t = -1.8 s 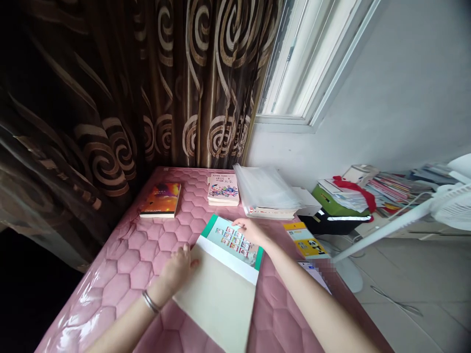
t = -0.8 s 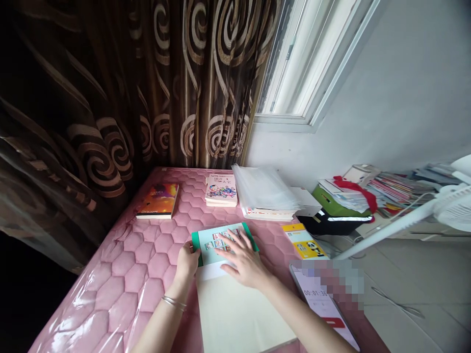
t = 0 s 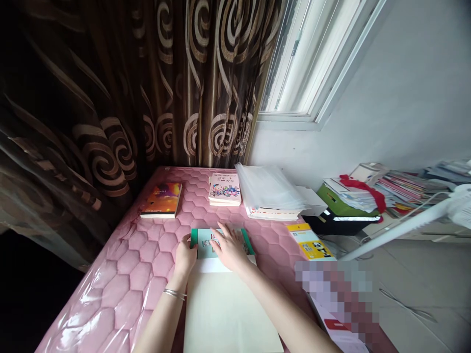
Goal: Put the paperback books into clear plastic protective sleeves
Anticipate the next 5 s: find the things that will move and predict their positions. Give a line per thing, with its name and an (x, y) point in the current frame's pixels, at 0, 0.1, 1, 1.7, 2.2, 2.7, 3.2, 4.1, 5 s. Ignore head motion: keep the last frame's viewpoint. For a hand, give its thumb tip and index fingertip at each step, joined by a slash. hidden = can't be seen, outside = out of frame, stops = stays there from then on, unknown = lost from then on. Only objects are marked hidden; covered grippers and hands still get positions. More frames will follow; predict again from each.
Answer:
green-edged paperback book: (224, 284) (223, 285) (228, 314) (227, 313) (227, 309) (231, 304) stops
clear plastic book sleeve: (224, 284) (223, 285) (223, 246) (222, 246) (223, 242) stops
left hand: (196, 246)/(194, 233) (197, 246)/(194, 234) (200, 237)/(196, 243) (198, 248)/(195, 239) (203, 260)/(196, 242) (200, 259)/(192, 243) (198, 259)/(192, 243) stops
right hand: (212, 241)/(211, 231) (207, 238)/(207, 226) (199, 319)/(203, 270) (196, 308)/(204, 264) (207, 294)/(209, 262) unknown

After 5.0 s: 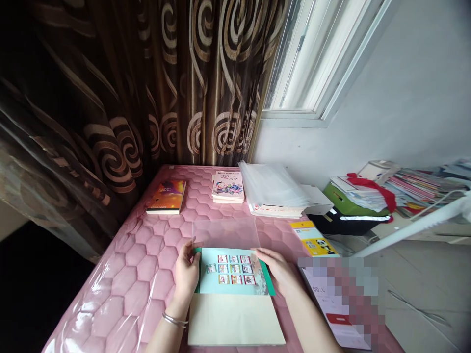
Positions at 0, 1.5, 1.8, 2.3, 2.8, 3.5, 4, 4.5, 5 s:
green-edged paperback book: (233, 294) (233, 293) (233, 292) (232, 290) (233, 289) (232, 286) (231, 285) (232, 282) (232, 280)
left hand: (200, 252)/(194, 240) (199, 252)/(194, 240) (199, 251)/(194, 240) (199, 247)/(193, 240) (204, 251)/(193, 239) (201, 249)/(199, 251) stops
right hand: (254, 250)/(251, 252) (254, 247)/(250, 253) (252, 254)/(251, 259) (251, 251)/(252, 261) (254, 253)/(250, 256) (253, 255)/(249, 254) (252, 254)/(255, 265) (254, 251)/(251, 259) (254, 254)/(250, 257)

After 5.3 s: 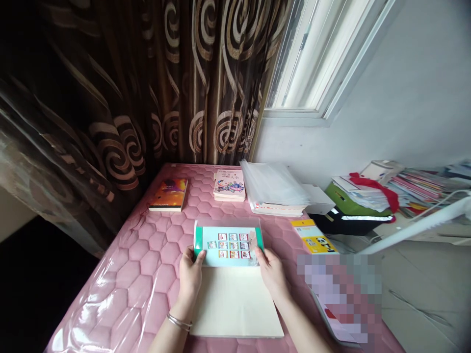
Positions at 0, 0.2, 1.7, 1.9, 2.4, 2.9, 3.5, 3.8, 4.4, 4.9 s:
green-edged paperback book: (233, 275) (233, 273) (232, 271) (232, 271) (233, 271) (233, 270) (231, 271) (233, 270) (239, 253) (230, 252)
clear plastic book sleeve: (229, 243) (230, 247) (232, 259) (231, 261) (232, 263) (232, 264) (230, 266) (233, 266) (239, 253) (237, 250)
left hand: (204, 249)/(201, 249) (204, 248)/(201, 248) (204, 249)/(202, 248) (203, 249)/(202, 248) (205, 249)/(203, 249) (203, 249)/(202, 251) (199, 296)/(189, 280) (200, 307)/(191, 293) (201, 217)/(196, 215) (197, 249)/(196, 242)

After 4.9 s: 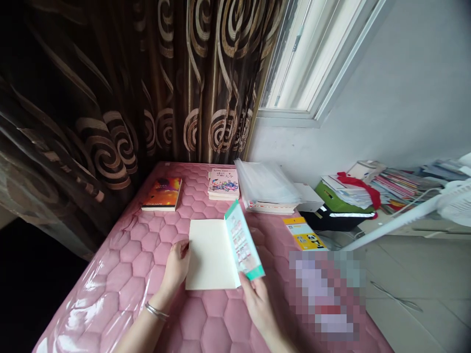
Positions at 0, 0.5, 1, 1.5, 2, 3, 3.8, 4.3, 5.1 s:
green-edged paperback book: (224, 251) (211, 253) (211, 253) (210, 254) (213, 247) (218, 235) (216, 235) stops
clear plastic book sleeve: (232, 249) (211, 253) (211, 253) (210, 254) (213, 247) (218, 235) (216, 235) stops
left hand: (191, 249)/(190, 242) (191, 252)/(189, 242) (190, 255)/(190, 240) (201, 238)/(194, 241) (200, 221)/(203, 227) (197, 234)/(189, 227) (197, 247)/(203, 239) (196, 256)/(197, 242) (206, 262)/(211, 254)
right hand: (241, 274)/(238, 261) (195, 301)/(193, 269) (219, 240)/(222, 226) (206, 250)/(210, 241) unknown

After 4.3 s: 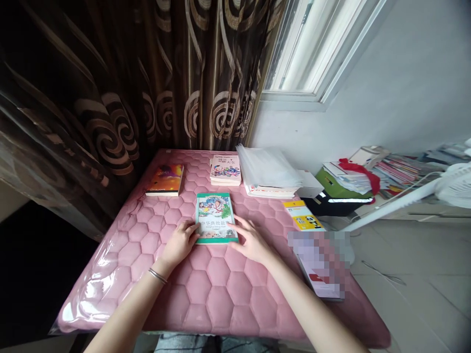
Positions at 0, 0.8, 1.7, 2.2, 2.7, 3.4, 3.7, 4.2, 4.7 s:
left hand: (199, 235)/(200, 223) (209, 241)/(214, 234) (198, 241)/(199, 241) (207, 237)/(212, 232) (183, 213)/(190, 212) (183, 215)/(191, 211) (201, 232)/(203, 231) (199, 229)/(199, 233) (192, 230)/(196, 231)
right hand: (231, 237)/(226, 223) (222, 241)/(218, 235) (247, 227)/(234, 222) (221, 196)/(216, 191) (238, 220)/(239, 221) (246, 221)/(242, 220) (231, 225)/(228, 225) (220, 231)/(220, 233) (244, 231)/(239, 231)

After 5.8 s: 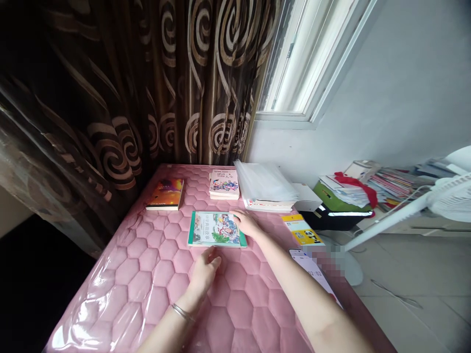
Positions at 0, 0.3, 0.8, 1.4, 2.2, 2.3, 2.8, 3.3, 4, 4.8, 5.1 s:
left hand: (217, 257)/(217, 245) (223, 260)/(210, 241) (205, 239)/(206, 230) (198, 238)/(201, 236) (204, 251)/(205, 252) (204, 251)/(205, 252) (201, 251)/(206, 253) (196, 242)/(193, 236) (187, 220)/(187, 215) (191, 232)/(194, 228) (190, 235)/(195, 234)
right hand: (235, 217)/(228, 212) (235, 219)/(230, 214) (235, 233)/(236, 234) (234, 242)/(234, 242) (218, 252)/(218, 255) (224, 251)/(224, 254) (237, 252)/(230, 252) (226, 227)/(230, 229) (244, 226)/(241, 225) (242, 237)/(240, 237) (241, 237)/(238, 237)

